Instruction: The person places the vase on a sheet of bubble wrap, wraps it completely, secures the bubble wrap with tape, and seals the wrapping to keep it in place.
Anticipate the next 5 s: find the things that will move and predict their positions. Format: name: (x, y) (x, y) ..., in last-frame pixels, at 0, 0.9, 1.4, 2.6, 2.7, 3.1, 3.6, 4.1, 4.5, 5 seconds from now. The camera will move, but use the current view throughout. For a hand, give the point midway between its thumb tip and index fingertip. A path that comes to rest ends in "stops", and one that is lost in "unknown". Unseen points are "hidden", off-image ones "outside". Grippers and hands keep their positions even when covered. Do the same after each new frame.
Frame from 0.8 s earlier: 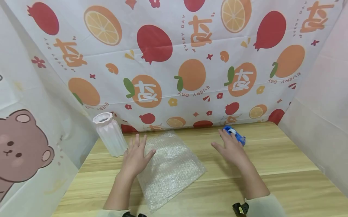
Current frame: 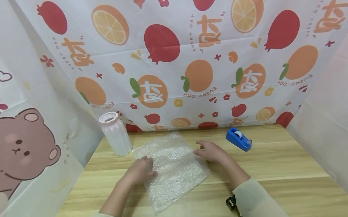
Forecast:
bubble wrap sheet: (172, 168) (192, 168) (193, 163) (192, 159) (192, 159) (191, 160) (192, 161) stops
left hand: (145, 167) (157, 157) (159, 155) (170, 169) (170, 169) (169, 170) (165, 169) (160, 153) (103, 118) (99, 118)
right hand: (186, 148) (202, 152) (205, 151) (196, 155) (196, 154) (197, 154) (201, 161) (201, 162) (202, 159) (203, 156)

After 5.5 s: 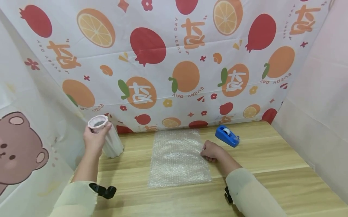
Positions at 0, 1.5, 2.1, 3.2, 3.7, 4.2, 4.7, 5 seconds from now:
white ribbed vase: (109, 138) (158, 145) (163, 146) (169, 144) (171, 144) (175, 147) (177, 146) (178, 148)
left hand: (92, 122) (125, 133) (132, 134) (130, 134) (133, 136) (142, 139) (146, 140) (148, 146)
right hand: (193, 153) (179, 142) (177, 142) (182, 138) (185, 138) (186, 138) (189, 137) (189, 139)

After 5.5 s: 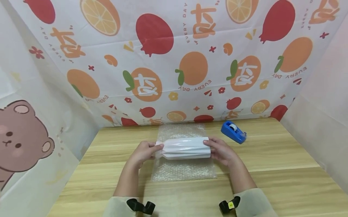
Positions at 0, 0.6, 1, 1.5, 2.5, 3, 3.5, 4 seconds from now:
bubble wrap sheet: (184, 160) (184, 160) (184, 160) (184, 160) (184, 160) (184, 160) (194, 173) (190, 155)
left hand: (153, 150) (152, 154) (153, 154) (150, 157) (149, 148) (175, 175) (170, 176) (169, 168)
right hand: (195, 140) (195, 144) (194, 145) (194, 145) (191, 145) (186, 149) (186, 149) (185, 158)

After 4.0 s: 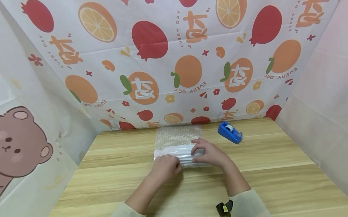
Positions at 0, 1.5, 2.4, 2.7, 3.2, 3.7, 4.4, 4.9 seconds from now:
left hand: (166, 168) (169, 163) (160, 154) (161, 154) (161, 154) stops
right hand: (183, 158) (183, 162) (183, 158) (183, 158) (183, 157) (183, 156) (184, 155) (175, 151)

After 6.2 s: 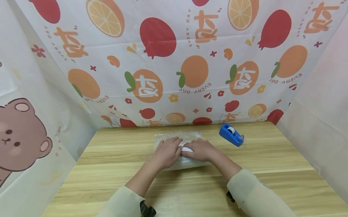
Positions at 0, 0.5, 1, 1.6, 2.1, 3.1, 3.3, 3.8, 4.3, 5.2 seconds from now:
right hand: (173, 150) (175, 146) (177, 144) (176, 147) (175, 147) (176, 147) (176, 147) (175, 147) (176, 144) (176, 143)

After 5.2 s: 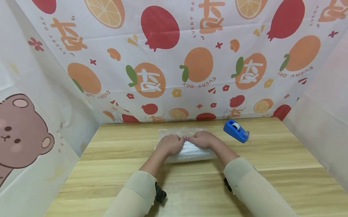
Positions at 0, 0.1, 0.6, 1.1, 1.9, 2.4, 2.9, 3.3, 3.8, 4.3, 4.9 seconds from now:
left hand: (174, 139) (174, 139) (173, 136) (174, 135) (173, 135) (173, 138) (174, 141) (173, 143) (174, 144) (174, 140) (173, 156)
right hand: (179, 140) (179, 140) (181, 139) (181, 136) (182, 136) (183, 140) (183, 144) (179, 143) (175, 147) (176, 146) (176, 144)

